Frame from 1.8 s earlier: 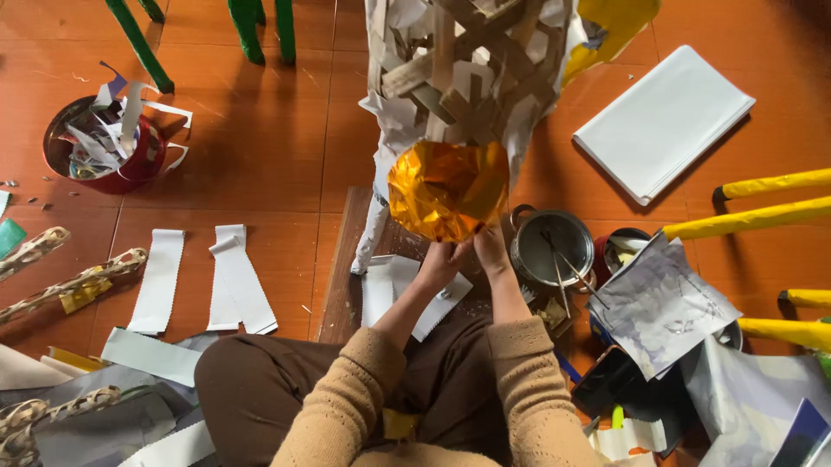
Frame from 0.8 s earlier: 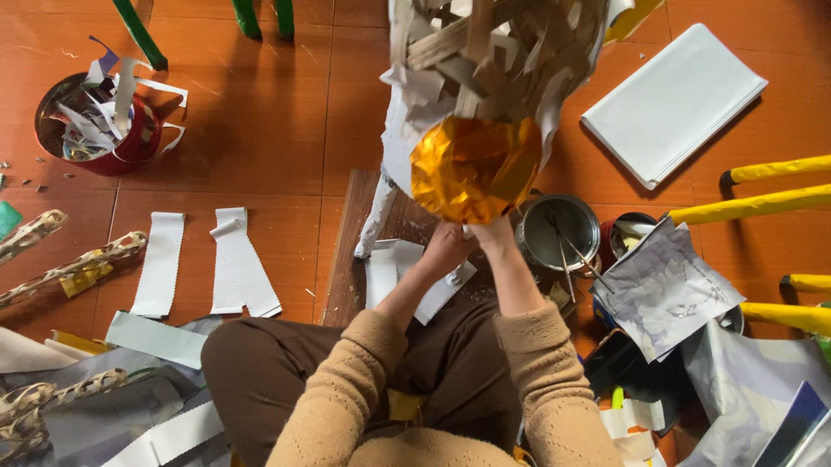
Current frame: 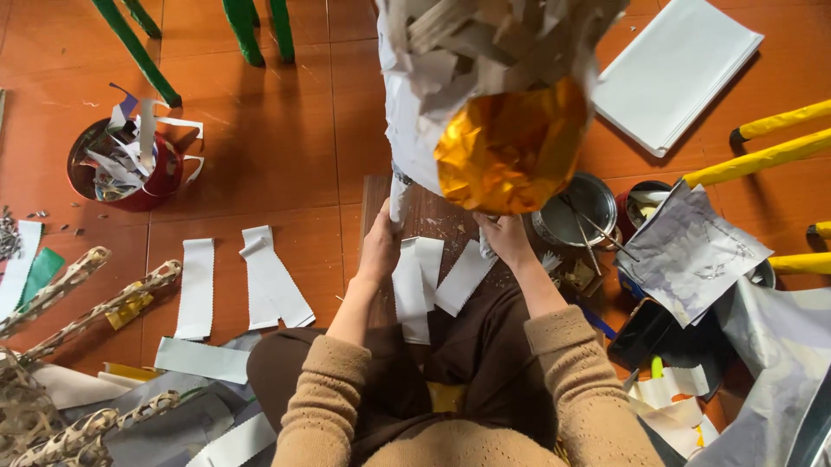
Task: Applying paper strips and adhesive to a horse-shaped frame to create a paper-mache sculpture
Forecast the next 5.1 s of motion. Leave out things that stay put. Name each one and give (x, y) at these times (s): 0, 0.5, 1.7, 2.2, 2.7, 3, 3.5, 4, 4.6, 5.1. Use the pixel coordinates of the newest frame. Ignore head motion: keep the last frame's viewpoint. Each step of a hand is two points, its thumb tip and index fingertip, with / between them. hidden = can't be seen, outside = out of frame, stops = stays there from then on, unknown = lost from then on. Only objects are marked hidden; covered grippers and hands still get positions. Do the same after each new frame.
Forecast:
woven horse frame with white paper and gold muzzle: (478, 104) (475, 105) (474, 118) (467, 109) (457, 149) (443, 167) stops
thin wooden glue brush: (584, 243) (584, 243) (584, 243) (584, 243) (584, 243) (584, 243) (551, 238) (550, 269) (502, 303) (453, 296)
left hand: (404, 230)/(393, 198) (406, 232)/(397, 210) (388, 237)/(369, 210) (398, 221)/(400, 200) (391, 256)/(378, 232) (407, 307)/(395, 315) (419, 302)/(421, 280) (403, 295)/(397, 281) (445, 299)/(439, 285) (420, 320)/(399, 313)
right hand: (476, 223)/(480, 213) (472, 217)/(479, 205) (639, 82)/(636, 65) unknown

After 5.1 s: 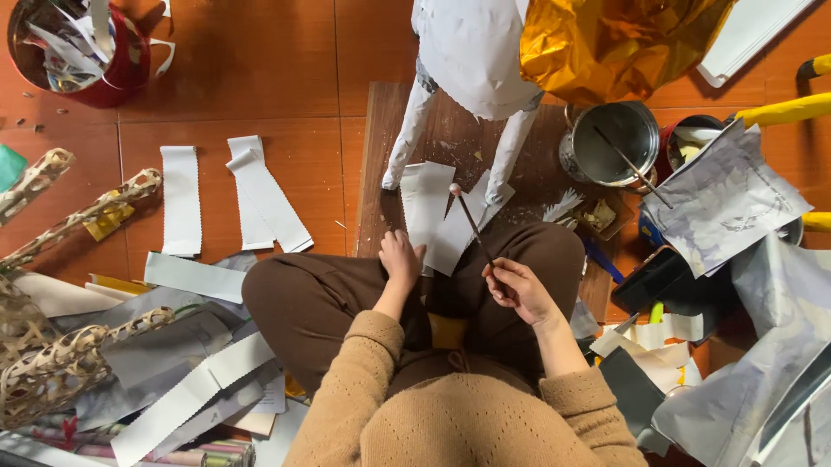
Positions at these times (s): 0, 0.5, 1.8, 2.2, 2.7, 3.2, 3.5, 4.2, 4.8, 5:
thin wooden glue brush: (473, 227) (451, 219) (445, 215) (458, 257) (494, 234) (525, 243) (624, 173) (626, 168) stops
white serrated paper strip: (426, 208) (420, 214) (421, 211) (425, 198) (447, 187) (474, 150) (500, 166) (491, 196) hidden outside
left hand: (425, 248)/(404, 238) (412, 239)/(406, 231) (423, 240)/(421, 233) (430, 206)/(422, 208) (442, 183)/(433, 178) (463, 157)/(467, 146) (483, 167)/(491, 153) (483, 223)/(471, 191) unknown
right hand: (495, 270)/(487, 272) (475, 250)/(468, 237) (457, 245)/(451, 224) (489, 305)/(474, 284) (521, 303)/(514, 275) (551, 287)/(540, 263) (633, 209)/(635, 191) (595, 243)/(591, 250) unknown

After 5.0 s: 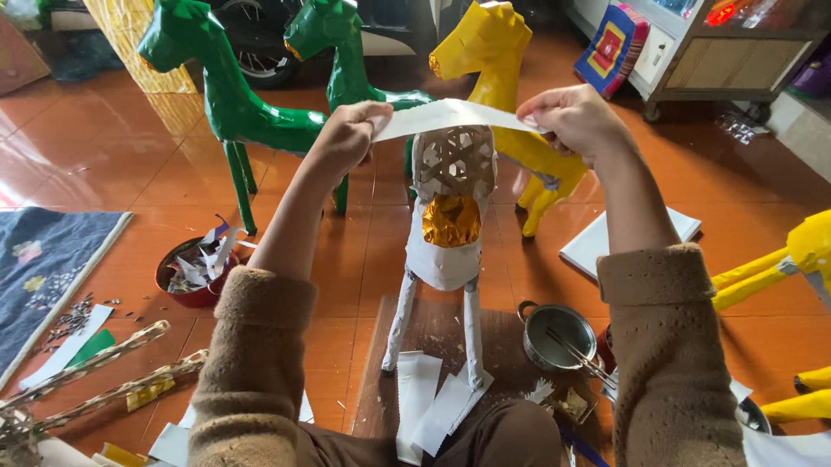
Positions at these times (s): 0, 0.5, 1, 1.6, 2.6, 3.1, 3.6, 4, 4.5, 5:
thin wooden glue brush: (574, 355) (574, 355) (574, 355) (574, 355) (574, 355) (574, 355) (568, 339) (544, 358) (527, 361) (518, 369)
left hand: (360, 133)/(397, 108) (395, 154)/(407, 134) (401, 158)/(410, 137) (402, 158)/(406, 137) (386, 206)/(387, 187) (415, 431)/(399, 423) (412, 425)/(404, 427) (402, 405)/(402, 406) (413, 391)/(410, 391) (418, 419)/(409, 409)
right hand: (537, 111)/(520, 117) (514, 140)/(499, 139) (515, 154)/(500, 146) (498, 153)/(489, 145) (512, 227)/(513, 201) (550, 374)/(565, 362) (581, 355)/(582, 356) (561, 391)/(560, 378) (522, 377)/(513, 376) (511, 398)/(501, 389)

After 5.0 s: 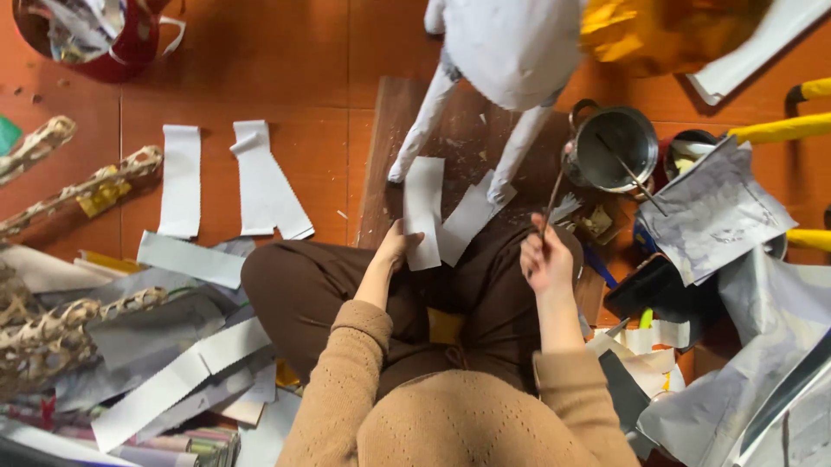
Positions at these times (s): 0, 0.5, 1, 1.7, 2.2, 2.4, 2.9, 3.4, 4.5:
thin wooden glue brush: (554, 195) (437, 213) (439, 242) (461, 279) (427, 196) (444, 199) (440, 193) hidden (598, 173)
white serrated paper strip: (423, 213) (422, 214) (420, 213) (422, 209) (418, 214) (418, 215) (421, 213) (447, 190) (496, 173)
left hand: (426, 233)/(415, 218) (428, 238)/(413, 221) (420, 243)/(419, 243) (417, 233)/(414, 239) (416, 243)/(418, 244) (417, 244)/(412, 241) (419, 242)/(416, 241) (445, 188)/(445, 191) (475, 166)/(503, 167)
right hand: (541, 228)/(532, 219) (462, 243)/(452, 227) (454, 263)/(458, 260) (490, 313)/(479, 294) (453, 236)/(444, 218) (470, 245)/(460, 222) (464, 240)/(453, 221) (550, 286)/(548, 261) (522, 221)/(529, 221)

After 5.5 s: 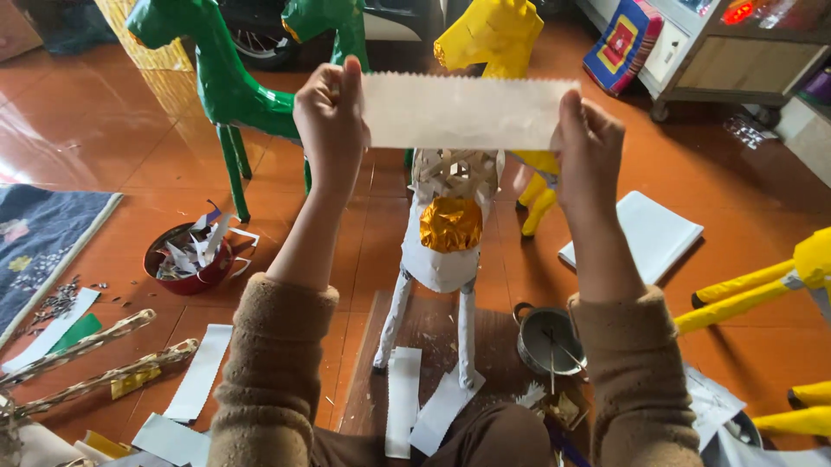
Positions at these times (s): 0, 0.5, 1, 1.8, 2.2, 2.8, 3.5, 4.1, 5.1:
thin wooden glue brush: (552, 363) (552, 363) (552, 363) (552, 363) (552, 363) (552, 363) (535, 349) (471, 441) (441, 383)
white serrated paper strip: (465, 113) (462, 142) (461, 143) (460, 145) (464, 140) stops
left hand: (351, 59)/(346, 109) (397, 114)/(398, 144) (412, 115)/(420, 143) (403, 150)/(418, 126) (398, 185)/(404, 167) (416, 423)/(390, 419) (397, 412)/(393, 417) (395, 421)/(392, 418) (400, 420)/(395, 421)
right hand: (570, 88)/(575, 147) (523, 130)/(517, 163) (510, 130)/(499, 152) (521, 155)/(508, 119) (502, 201)/(527, 185) (556, 380)/(569, 362) (535, 376)/(532, 368) (476, 429)/(466, 421) (449, 425)/(445, 396)

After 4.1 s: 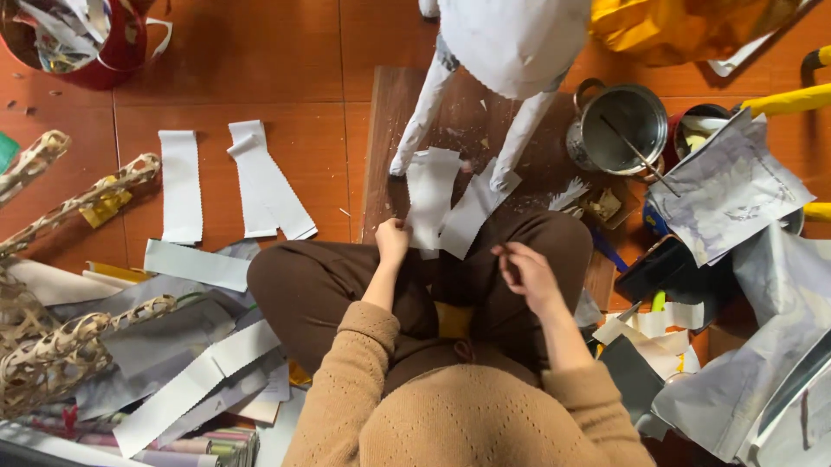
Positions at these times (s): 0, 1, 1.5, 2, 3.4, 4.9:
thin wooden glue brush: (499, 257) (466, 197) (465, 250) (477, 244) (775, 345) hidden
white serrated paper strip: (430, 201) (428, 207) (441, 193) (468, 183) (648, 170) outside
left hand: (410, 228)/(406, 224) (416, 229)/(410, 228) (441, 203)/(440, 209) (460, 183)/(455, 170) (472, 202)/(479, 182) outside
right hand: (511, 254)/(499, 246) (478, 246)/(472, 214) (493, 296)/(483, 275) (509, 309)/(502, 280) outside outside

